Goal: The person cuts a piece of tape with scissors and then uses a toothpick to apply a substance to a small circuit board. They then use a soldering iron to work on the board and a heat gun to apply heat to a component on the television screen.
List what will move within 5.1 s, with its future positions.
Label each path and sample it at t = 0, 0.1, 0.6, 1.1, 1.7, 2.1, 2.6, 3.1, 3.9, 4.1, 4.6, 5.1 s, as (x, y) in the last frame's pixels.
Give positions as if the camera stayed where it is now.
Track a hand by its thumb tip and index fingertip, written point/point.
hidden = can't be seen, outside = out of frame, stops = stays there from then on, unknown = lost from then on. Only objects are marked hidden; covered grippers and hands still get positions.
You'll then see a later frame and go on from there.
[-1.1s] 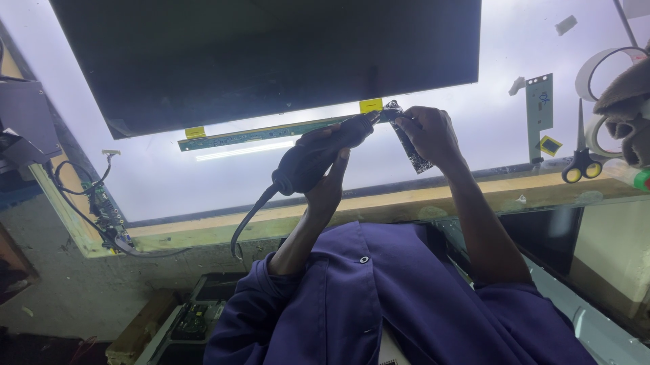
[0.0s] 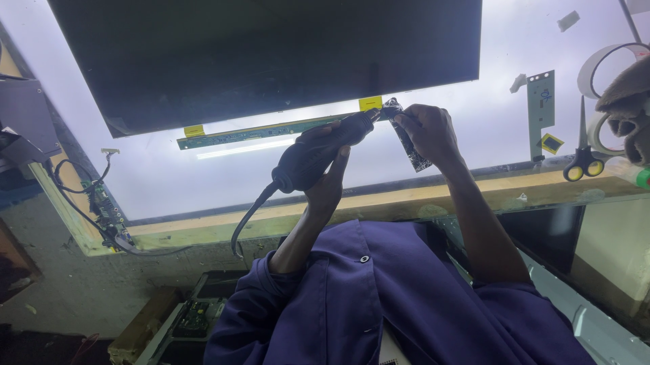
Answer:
small black circuit board: (408, 136) (408, 136) (408, 137) (406, 137) (403, 138) (402, 139) (399, 139) (398, 140) (396, 141) stops
left hand: (346, 136)/(344, 133) (345, 137)/(343, 133) (345, 137)/(342, 133) (346, 137)/(342, 134) (344, 138)/(341, 136) (343, 139)/(340, 137) (342, 141)/(336, 138) (340, 142)/(337, 142) stops
right hand: (402, 117)/(401, 122) (403, 117)/(401, 122) (402, 118)/(401, 124) (401, 118)/(400, 123) (400, 119)/(398, 124) (398, 121)/(396, 125) (397, 119)/(395, 124) (395, 121)/(393, 127) (394, 122)/(391, 128) stops

